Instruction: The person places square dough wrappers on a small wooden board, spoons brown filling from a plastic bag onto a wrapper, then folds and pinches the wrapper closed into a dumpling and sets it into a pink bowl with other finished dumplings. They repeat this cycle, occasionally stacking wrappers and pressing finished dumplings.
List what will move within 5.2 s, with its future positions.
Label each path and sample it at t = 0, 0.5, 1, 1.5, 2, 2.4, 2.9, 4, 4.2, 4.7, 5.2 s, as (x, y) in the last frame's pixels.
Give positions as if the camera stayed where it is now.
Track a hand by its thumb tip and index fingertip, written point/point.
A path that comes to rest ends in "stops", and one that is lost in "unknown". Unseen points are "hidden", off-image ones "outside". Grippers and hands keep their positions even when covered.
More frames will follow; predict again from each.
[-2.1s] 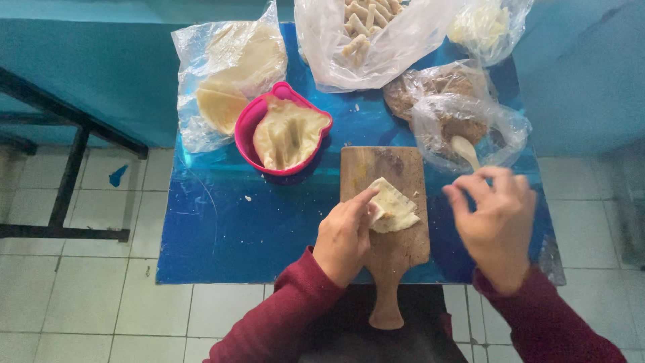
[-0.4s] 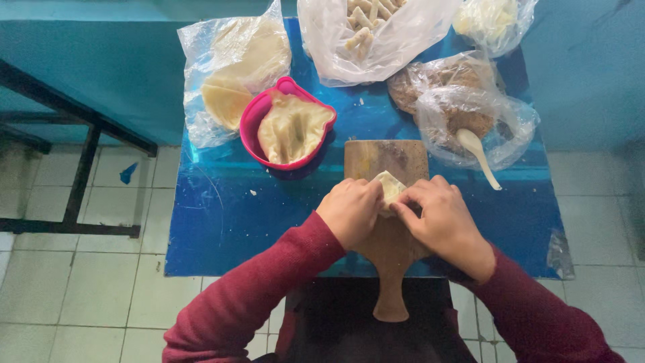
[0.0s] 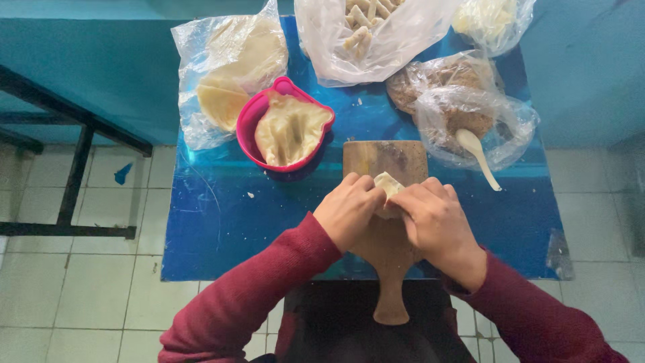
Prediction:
white plastic spoon: (478, 153) (478, 153) (478, 153) (478, 153) (478, 153) (478, 153) (478, 153) (478, 153) (476, 150) (473, 137) (481, 142)
left hand: (372, 212)/(375, 204) (373, 202)/(374, 200) (371, 209)/(376, 202) (371, 201)/(372, 195) (372, 204)/(377, 195) (371, 199)/(379, 186) (370, 195)/(376, 184) (377, 198)/(379, 176) (375, 198)/(379, 174) (367, 193)/(352, 186) (373, 201)/(363, 196)
right hand: (399, 213)/(394, 205) (397, 204)/(394, 200) (399, 211)/(393, 202) (395, 198)/(395, 194) (396, 203)/(391, 193) (396, 194)/(391, 188) (396, 192)/(389, 182) (451, 79)/(460, 59) (468, 162)/(491, 150) (489, 143)/(489, 141) (505, 152)/(500, 156)

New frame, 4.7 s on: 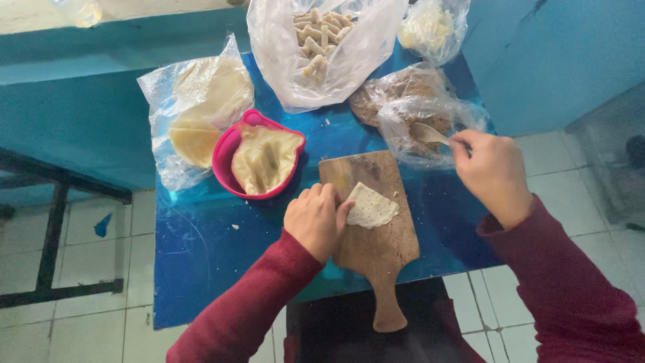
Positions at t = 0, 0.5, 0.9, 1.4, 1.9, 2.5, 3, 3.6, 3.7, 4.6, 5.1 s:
white plastic spoon: (439, 138) (449, 141) (406, 194) (388, 212) (454, 140) (447, 154) stops
filled dough wrapper: (370, 207) (370, 207) (370, 207) (370, 207) (372, 204) (368, 203) (367, 202) (367, 201) (367, 200) (366, 194) (365, 191)
left hand: (351, 205)/(336, 201) (358, 213)/(348, 209) (355, 213)/(348, 195) (351, 208)/(347, 191) (358, 208)/(356, 188) (365, 218)/(366, 193) (364, 222)/(373, 205) (365, 226)/(372, 207) (364, 229)/(370, 215) (365, 225)/(364, 217) (359, 211)/(360, 206)
right hand: (455, 141)/(455, 139) (472, 147)/(468, 151) (436, 198)/(430, 197) (435, 234)/(412, 216) (463, 161)/(469, 157) (391, 215)/(397, 206) (392, 208)/(393, 197) (385, 215)/(389, 199) (385, 217)/(387, 202) (379, 223)/(377, 214) (376, 211)/(376, 203)

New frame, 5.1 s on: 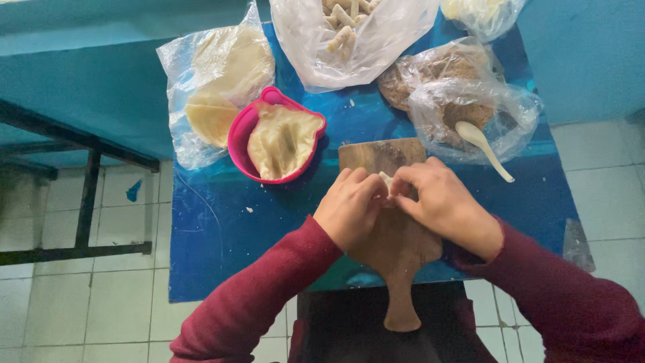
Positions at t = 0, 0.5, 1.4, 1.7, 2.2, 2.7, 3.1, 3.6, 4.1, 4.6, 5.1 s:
filled dough wrapper: (386, 186) (386, 186) (384, 182) (383, 182) (384, 180) (382, 179) (383, 171) (386, 159) hidden hidden hidden
stack of cut dough wrappers: (209, 122) (209, 122) (209, 122) (209, 122) (209, 122) (209, 122) (209, 122) (209, 122) (228, 113) (196, 109) (376, 157)
left hand: (379, 201)/(380, 196) (375, 210)/(378, 203) (373, 205)/(375, 197) (371, 203)/(371, 195) (377, 212)/(380, 192) (372, 194)/(377, 182) (367, 186)/(377, 169) (277, 165)/(278, 151) (234, 111)/(206, 90) (204, 111)/(190, 95) (352, 144)/(376, 141)
right hand: (397, 201)/(398, 192) (404, 210)/(394, 196) (398, 201)/(392, 194) (393, 190)/(395, 185) (396, 196)/(393, 189) (394, 187)/(391, 182) (396, 178)/(388, 168) (391, 166)/(388, 154) (369, 23)/outside (381, 146)/(377, 105) (392, 163)/(399, 149)

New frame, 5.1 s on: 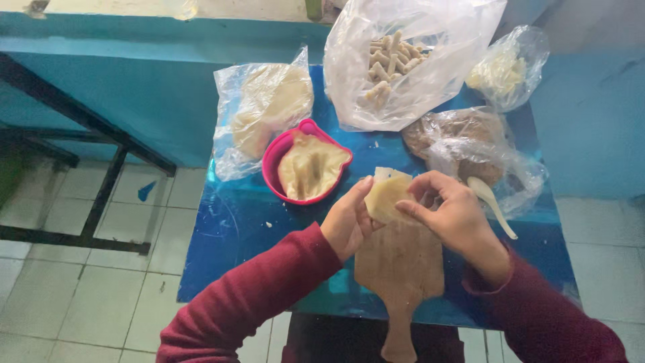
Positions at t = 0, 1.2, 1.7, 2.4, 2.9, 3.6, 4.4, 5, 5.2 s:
stack of cut dough wrappers: (389, 196) (373, 193) (355, 183) (389, 198) (384, 206) (369, 197) (366, 197) (385, 207) (385, 209)
thin dough wrapper: hidden (425, 189) (386, 217) (403, 225) stops
thin dough wrapper: hidden hidden hidden hidden (400, 205) (396, 220) (394, 214) hidden hidden
left hand: (368, 181)/(391, 181) (362, 200)/(370, 188) (351, 185)/(353, 176) (370, 217)/(389, 193) (373, 214)/(386, 198) (356, 202)/(368, 187) (351, 199)/(362, 184) (378, 222)/(385, 191) (373, 217)/(383, 190)
right hand: (403, 204)/(410, 192) (438, 175)/(428, 174) (394, 206)/(394, 194) (393, 213)/(403, 197) (412, 203)/(409, 198) (401, 216)/(405, 204) (402, 208)/(411, 195) (401, 216)/(398, 204) (402, 214)/(401, 205)

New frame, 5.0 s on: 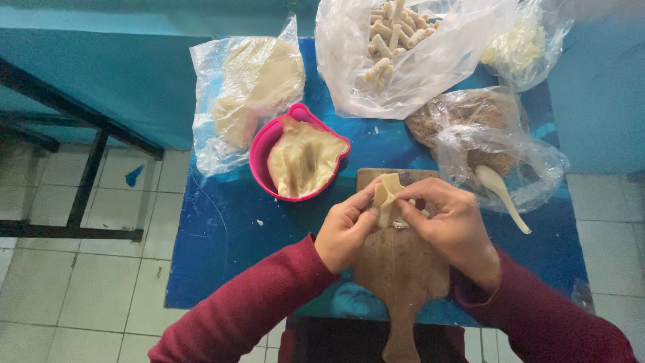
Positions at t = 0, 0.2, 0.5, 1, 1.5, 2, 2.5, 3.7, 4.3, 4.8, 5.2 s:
stack of cut dough wrappers: (386, 198) (386, 200) (385, 201) (378, 204) (369, 195) (354, 262) (368, 247) (364, 203) (377, 233) (376, 248) (365, 218)
thin dough wrapper: hidden hidden hidden (393, 204) (386, 197) (396, 223) (400, 234) (389, 206) (391, 205) (391, 205) hidden
thin dough wrapper: hidden hidden hidden hidden hidden hidden hidden hidden hidden (405, 259) (394, 222)
left hand: (377, 212)/(385, 179) (373, 208)/(383, 178) (369, 203)/(384, 179) (365, 200)/(383, 189) (359, 198)/(373, 181) (365, 231)/(364, 228) (400, 244)/(394, 229) (383, 203)/(364, 182) (362, 224)/(374, 195) (393, 257)/(383, 242) (380, 213)/(367, 205)
right hand: (403, 207)/(400, 195) (404, 205)/(402, 196) (409, 207)/(411, 199) (404, 205)/(404, 191) (405, 203)/(402, 186) (412, 217)/(404, 207) (407, 244)/(403, 227) (405, 203)/(411, 190) (398, 231)/(402, 218) (403, 238)/(399, 228) (399, 206)/(403, 168)

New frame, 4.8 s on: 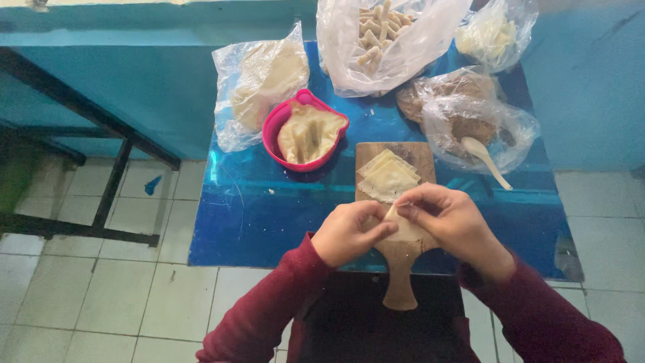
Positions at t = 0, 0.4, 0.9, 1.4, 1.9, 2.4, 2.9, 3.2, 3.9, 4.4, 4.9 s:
stack of cut dough wrappers: (377, 222) (366, 197) (362, 196) (379, 203) hidden hidden hidden hidden hidden hidden hidden
thin dough wrapper: (403, 225) (392, 194) (393, 182) (393, 182) (393, 182) (393, 182) (393, 182) (393, 182) hidden hidden hidden
thin dough wrapper: hidden hidden hidden hidden (372, 213) (395, 204) (400, 207) (397, 205) (384, 193) (391, 199) (390, 202)
thin dough wrapper: hidden hidden hidden hidden (448, 200) (449, 207) (405, 251) stops
left hand: (393, 227)/(384, 217) (380, 192)/(368, 186) (350, 189)/(341, 157) (375, 222)/(343, 169) (360, 214)/(338, 170) (380, 204)/(376, 169) (393, 224)/(387, 216) (389, 212)/(384, 204) (368, 195)/(367, 187) (382, 196)/(377, 173) (395, 250)/(382, 245)
right hand: (402, 212)/(398, 204) (397, 184)/(399, 149) (387, 198)/(396, 184) (387, 225)/(388, 213) (475, 187)/(457, 186) (459, 195)/(459, 188) (407, 237)/(414, 217) (421, 201)/(419, 190) (403, 207)/(400, 198) (400, 198)/(402, 183) (411, 231)/(418, 218)

